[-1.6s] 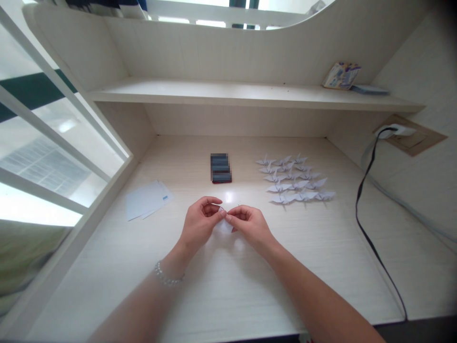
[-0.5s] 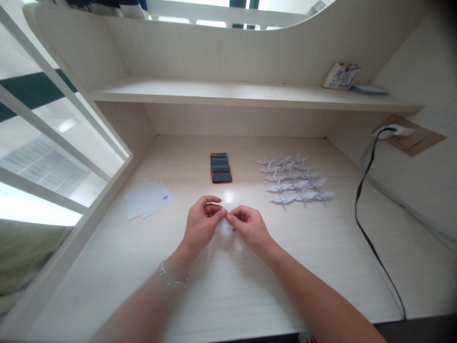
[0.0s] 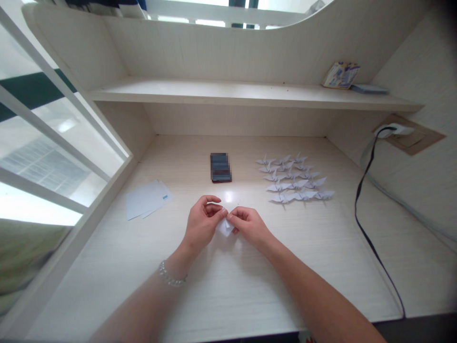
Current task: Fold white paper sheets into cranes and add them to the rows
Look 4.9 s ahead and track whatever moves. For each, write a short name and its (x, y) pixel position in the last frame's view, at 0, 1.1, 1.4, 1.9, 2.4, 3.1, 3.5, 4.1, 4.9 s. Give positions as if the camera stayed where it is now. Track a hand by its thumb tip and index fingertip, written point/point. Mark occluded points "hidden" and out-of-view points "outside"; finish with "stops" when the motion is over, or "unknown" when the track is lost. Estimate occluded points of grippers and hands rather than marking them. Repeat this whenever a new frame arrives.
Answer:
small folded white paper: (226, 227) (219, 217) (221, 219) (226, 222) (228, 229) (212, 212) (228, 228) (228, 218) (231, 234)
left hand: (227, 211)/(219, 202) (221, 205)/(210, 198) (223, 208)/(213, 200) (225, 210)/(225, 207) (231, 216)/(230, 218) (216, 202)/(214, 204) (231, 213)/(229, 215) (226, 210)/(226, 210) (215, 228)/(219, 233)
right hand: (227, 216)/(229, 224) (228, 217)/(228, 224) (229, 218)/(228, 224) (231, 216)/(231, 221) (231, 219)/(235, 224) (236, 221)/(235, 223) (232, 220)/(236, 225) (234, 211)/(233, 216) (240, 223)/(238, 227)

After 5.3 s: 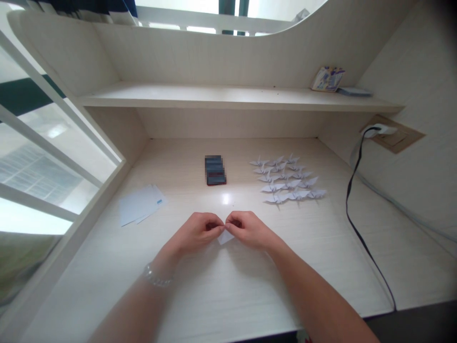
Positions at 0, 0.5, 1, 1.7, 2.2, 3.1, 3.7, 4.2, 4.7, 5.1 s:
small folded white paper: (226, 236) (226, 235) (226, 225) (221, 225) (223, 229) (224, 227) (226, 226) (221, 227) (217, 226) (225, 237)
left hand: (222, 229)/(226, 235) (218, 225)/(223, 227) (216, 217)/(219, 218) (221, 213)/(220, 217) (223, 215)/(222, 218) (222, 218)/(223, 220) (215, 216)/(218, 214) (220, 219)/(219, 222) (217, 218)/(217, 221) (216, 228)/(219, 232)
right hand: (229, 227)/(228, 232) (232, 225)/(231, 230) (234, 217)/(232, 222) (230, 224)/(233, 228) (229, 219)/(227, 224) (230, 220)/(230, 224) (233, 219)/(233, 223) (231, 222)/(229, 225) (233, 222)/(230, 225) (233, 230)/(230, 233)

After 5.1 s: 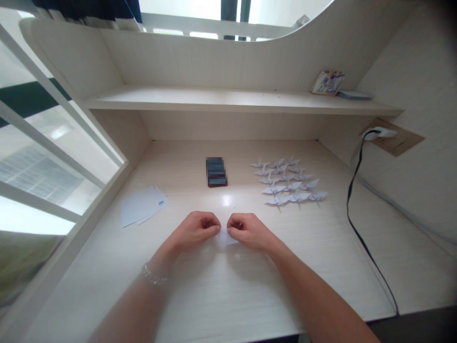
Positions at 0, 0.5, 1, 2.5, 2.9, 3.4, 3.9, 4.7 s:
small folded white paper: (225, 238) (225, 236) (224, 236) (220, 209) (224, 218) (223, 221) (224, 223) (225, 223)
left hand: (217, 229)/(220, 233) (223, 227)/(224, 233) (220, 228)/(223, 233) (229, 218)/(224, 213) (226, 218)/(224, 216) (227, 220)/(226, 218) (225, 219)/(227, 217) (224, 221)/(228, 220)
right hand: (233, 231)/(230, 234) (232, 228)/(229, 232) (227, 228)/(227, 233) (229, 211)/(225, 214) (228, 217)/(230, 216) (229, 220)/(230, 219) (231, 218)/(229, 215) (234, 218)/(231, 214)

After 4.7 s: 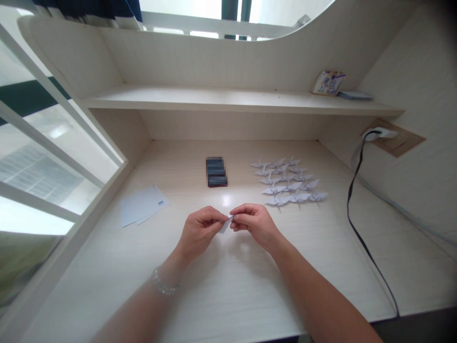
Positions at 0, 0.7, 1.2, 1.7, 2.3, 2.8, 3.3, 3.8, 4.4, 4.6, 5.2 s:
left hand: (225, 221)/(229, 221) (225, 221)/(229, 222) (229, 223)/(231, 223) (222, 220)/(228, 213) (226, 219)/(228, 217) (227, 224)/(226, 212) (223, 217)/(222, 211) (222, 216)/(221, 210) (220, 215)/(219, 209) (222, 216)/(220, 210) (227, 219)/(227, 219)
right hand: (235, 218)/(232, 214) (236, 217)/(232, 214) (232, 220)/(230, 221) (233, 219)/(231, 218) (228, 220)/(226, 220) (231, 217)/(229, 217) (230, 217)/(229, 214) (231, 215)/(231, 222) (233, 214)/(233, 221) (233, 215)/(233, 221) (230, 219)/(230, 225)

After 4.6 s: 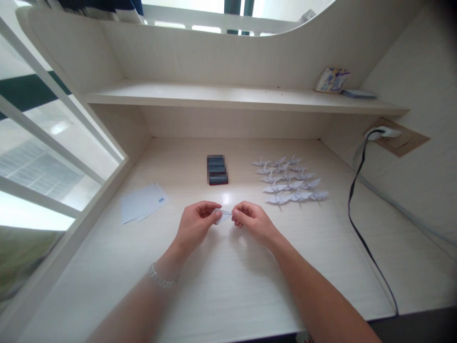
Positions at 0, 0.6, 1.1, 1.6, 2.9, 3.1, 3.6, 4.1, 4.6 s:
small folded white paper: (226, 214) (226, 222) (226, 219) (225, 218) (226, 225) (225, 220) (225, 226) (226, 215) (232, 226)
left hand: (223, 214)/(222, 208) (229, 217)/(229, 216) (227, 212)/(229, 215) (226, 214)/(227, 215) (228, 218)/(227, 222) (221, 212)/(219, 216) (229, 220)/(228, 224) (222, 210)/(223, 213) (223, 226)/(228, 230)
right hand: (234, 213)/(234, 219) (232, 217)/(231, 223) (234, 216)/(233, 221) (232, 216)/(231, 222) (235, 224)/(235, 227) (237, 224)/(237, 227) (234, 223)/(234, 227) (233, 212)/(232, 215) (238, 216)/(238, 220)

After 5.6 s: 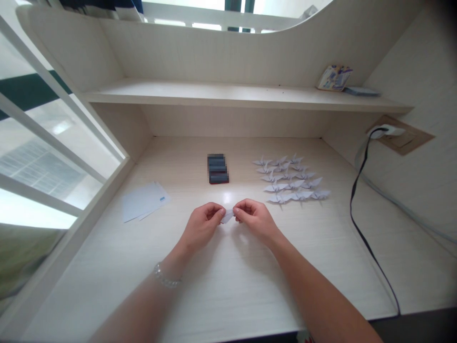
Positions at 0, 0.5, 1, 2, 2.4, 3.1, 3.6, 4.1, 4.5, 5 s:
left hand: (226, 212)/(228, 215) (222, 214)/(223, 219) (228, 220)/(229, 226) (228, 215)/(234, 208) (224, 209)/(227, 212) (225, 209)/(228, 209) (227, 211)/(230, 209) (229, 212)/(232, 211) (230, 211)/(232, 210) (224, 210)/(226, 209)
right hand: (236, 211)/(234, 213) (244, 222)/(242, 225) (233, 218)/(232, 221) (239, 203)/(235, 205) (227, 220)/(235, 193) (235, 207)/(230, 203) (234, 209)/(229, 204) (237, 207)/(234, 210) (240, 209)/(233, 210) (238, 213)/(229, 213)

